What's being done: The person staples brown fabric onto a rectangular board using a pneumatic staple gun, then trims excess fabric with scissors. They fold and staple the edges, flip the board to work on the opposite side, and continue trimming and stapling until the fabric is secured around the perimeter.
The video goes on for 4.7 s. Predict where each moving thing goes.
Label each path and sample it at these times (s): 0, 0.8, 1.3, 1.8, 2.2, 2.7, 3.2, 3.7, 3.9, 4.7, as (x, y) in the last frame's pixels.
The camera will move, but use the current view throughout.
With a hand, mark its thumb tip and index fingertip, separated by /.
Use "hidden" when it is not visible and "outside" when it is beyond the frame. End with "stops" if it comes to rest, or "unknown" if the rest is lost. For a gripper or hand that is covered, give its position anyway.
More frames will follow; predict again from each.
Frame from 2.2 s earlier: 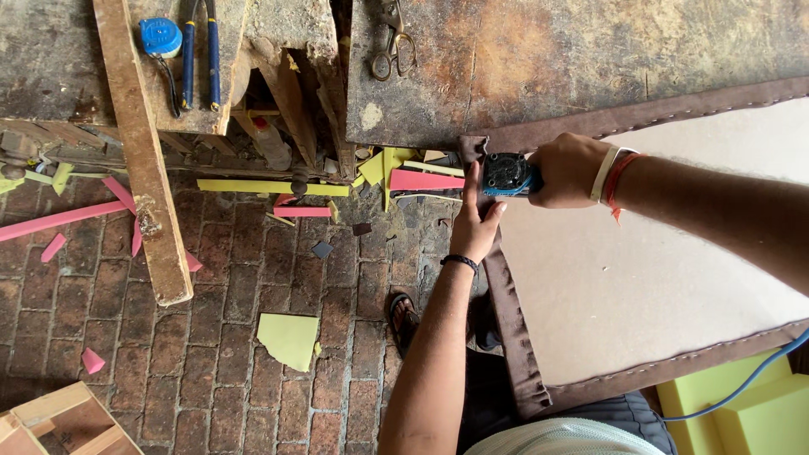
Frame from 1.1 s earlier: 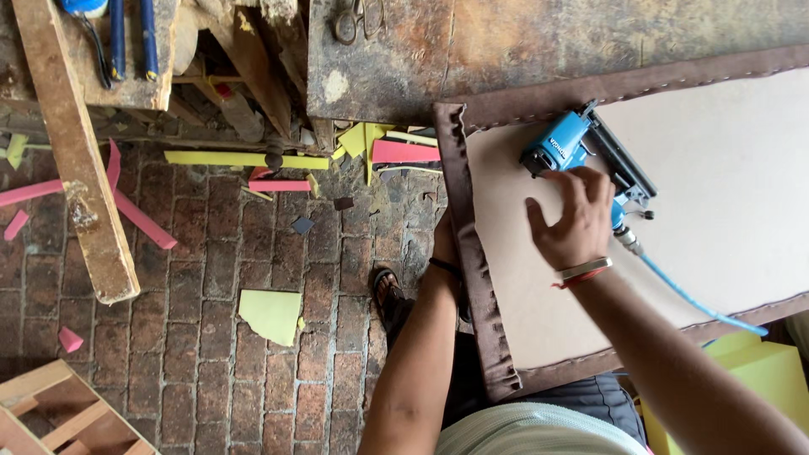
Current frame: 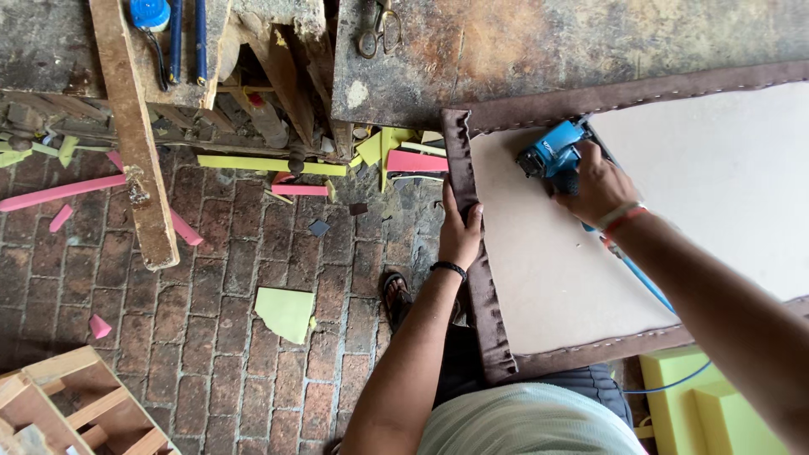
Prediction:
blue pneumatic staple gun: (571, 162) (488, 188) (494, 208) (494, 229) (565, 221) (607, 185) (610, 65) (612, 32) (625, 30) (693, 234)
long board covered in brown fabric: (645, 221) (653, 227) (656, 225) (651, 227) (638, 221) (690, 143) (673, 138) (669, 145) (700, 146) (732, 181)
left hand: (480, 205)/(441, 178) (496, 203)/(445, 169) (503, 238)/(456, 196) (506, 256)/(453, 204) (497, 272)/(458, 230) (469, 169)/(427, 133) (466, 122)/(425, 81) (456, 122)/(417, 77) (468, 122)/(428, 73) (536, 235)/(544, 181)
right hand: (554, 193)/(588, 145) (504, 197)/(527, 185) (512, 219)/(531, 210) (509, 233)/(532, 224) (550, 237)/(569, 224) (575, 207)/(593, 200) (574, 118)/(583, 106) (567, 91)/(579, 95) (570, 98)/(580, 109) (610, 253)/(628, 250)

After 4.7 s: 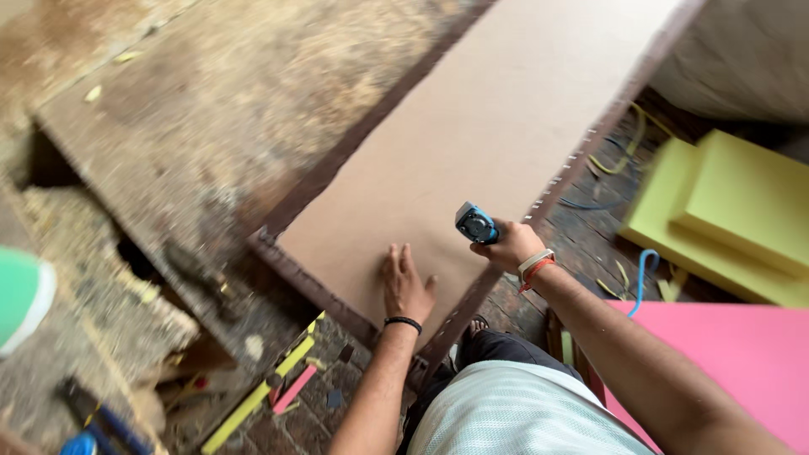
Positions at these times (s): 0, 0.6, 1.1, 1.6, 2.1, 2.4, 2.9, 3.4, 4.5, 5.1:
blue pneumatic staple gun: (479, 226) (623, 205) (616, 154) (585, 63) (548, 41) (554, 30) outside (422, 56) (408, 65) (408, 65)
long board covered in brown fabric: (487, 145) (479, 122) (523, 67) outside outside outside (476, 36) (438, 59) (397, 120) (397, 120)
left hand: (433, 276)/(403, 244) (526, 208)/(522, 178) (538, 185)/(538, 143) outside outside outside outside (370, 171)/(336, 169) (286, 185)/(246, 182) (224, 133)/(199, 133)
right hand: (475, 249)/(485, 232) (604, 227)/(611, 225) (596, 176)/(603, 181) (566, 90)/(574, 99) (535, 69)/(546, 79) (538, 57)/(550, 66) (512, 36)/outside (429, 86)/(406, 63) (295, 165)/(274, 135) (230, 149)/(228, 125)

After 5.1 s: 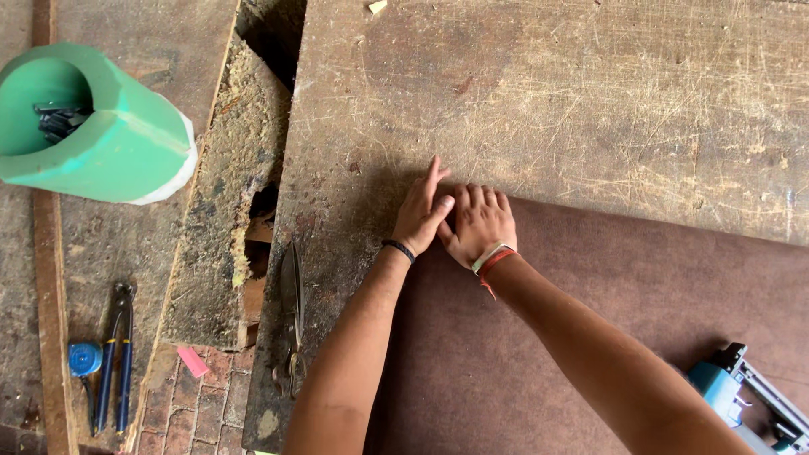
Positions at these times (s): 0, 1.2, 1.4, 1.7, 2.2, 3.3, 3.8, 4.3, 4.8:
left hand: (452, 201)/(433, 158) (443, 392)/(436, 329) outside/(427, 380) outside/(415, 405) (428, 451)/(413, 392) (523, 270)/(521, 217) (525, 214)/(505, 195) (519, 212)/(499, 180) (456, 303)/(427, 263)
right hand: (441, 220)/(466, 181) (453, 377)/(477, 343) (450, 375)/(475, 337) (433, 384)/(447, 351) outside/(489, 450) (552, 292)/(589, 255) (542, 224)/(562, 204) (538, 208)/(559, 189) (513, 266)/(529, 223)

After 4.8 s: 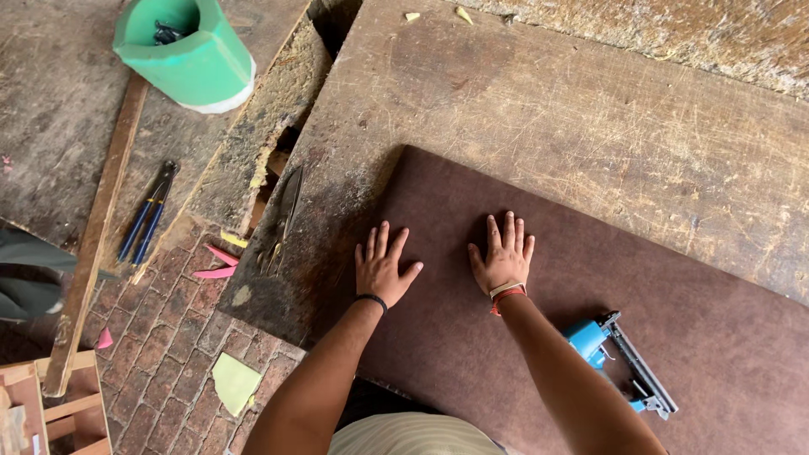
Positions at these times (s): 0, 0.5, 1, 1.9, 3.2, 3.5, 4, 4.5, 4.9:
left hand: (420, 266)/(405, 228) (424, 272)/(409, 229) (419, 296)/(420, 248) (389, 316)/(390, 278) (358, 329)/(353, 301) (413, 350)/(418, 310) (482, 427)/(510, 376) (492, 445)/(524, 407) (500, 436)/(530, 394)
right hand: (470, 242)/(492, 213) outside outside (428, 391)/(450, 358) (420, 427)/(435, 388) (436, 435)/(445, 409) outside outside outside

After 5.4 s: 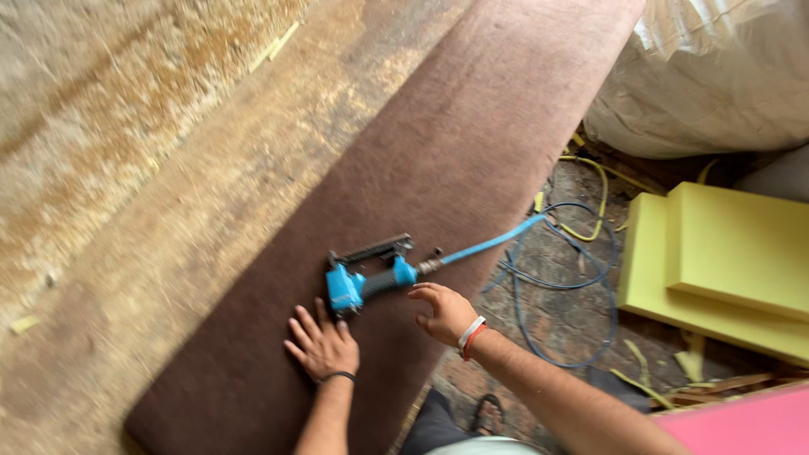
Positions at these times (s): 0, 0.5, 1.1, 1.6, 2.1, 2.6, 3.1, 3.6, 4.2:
blue pneumatic staple gun: (367, 276) (386, 276) (653, 373) outside outside outside stops
long board covered in brown fabric: (411, 209) (411, 209) (411, 209) (411, 209) (411, 209) (411, 209) (484, 126) (490, 125) (549, 167)
left hand: (343, 321)/(318, 299) (351, 309)/(337, 281) (513, 351)/(509, 323) (617, 431)/(605, 410) (589, 426)/(578, 407) (543, 285)/(534, 268) (399, 180)/(376, 163) (367, 142)/(348, 160) (426, 165)/(400, 173)
right hand: (418, 317)/(411, 296) (393, 302)/(396, 282) (616, 391)/(626, 390) outside outside (628, 299)/(622, 296) (516, 199)/(533, 210) (514, 212)/(520, 222) (561, 269)/(556, 280)

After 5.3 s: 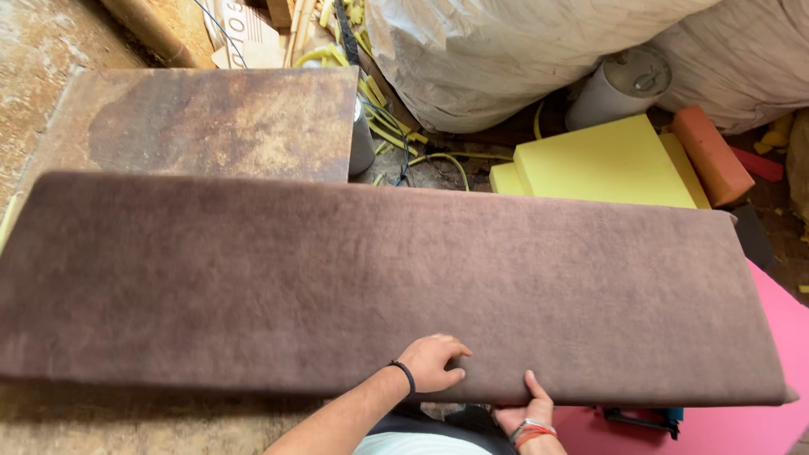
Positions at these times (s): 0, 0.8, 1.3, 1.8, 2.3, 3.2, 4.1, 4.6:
long board covered in brown fabric: (392, 293) (463, 415) outside outside outside hidden hidden hidden
left hand: (461, 375)/(466, 359) (436, 369)/(445, 368) (370, 386)/(378, 372) outside outside outside outside outside
right hand: (528, 366)/(515, 361) (559, 420)/(548, 422) outside outside (640, 444)/(654, 439) outside outside outside

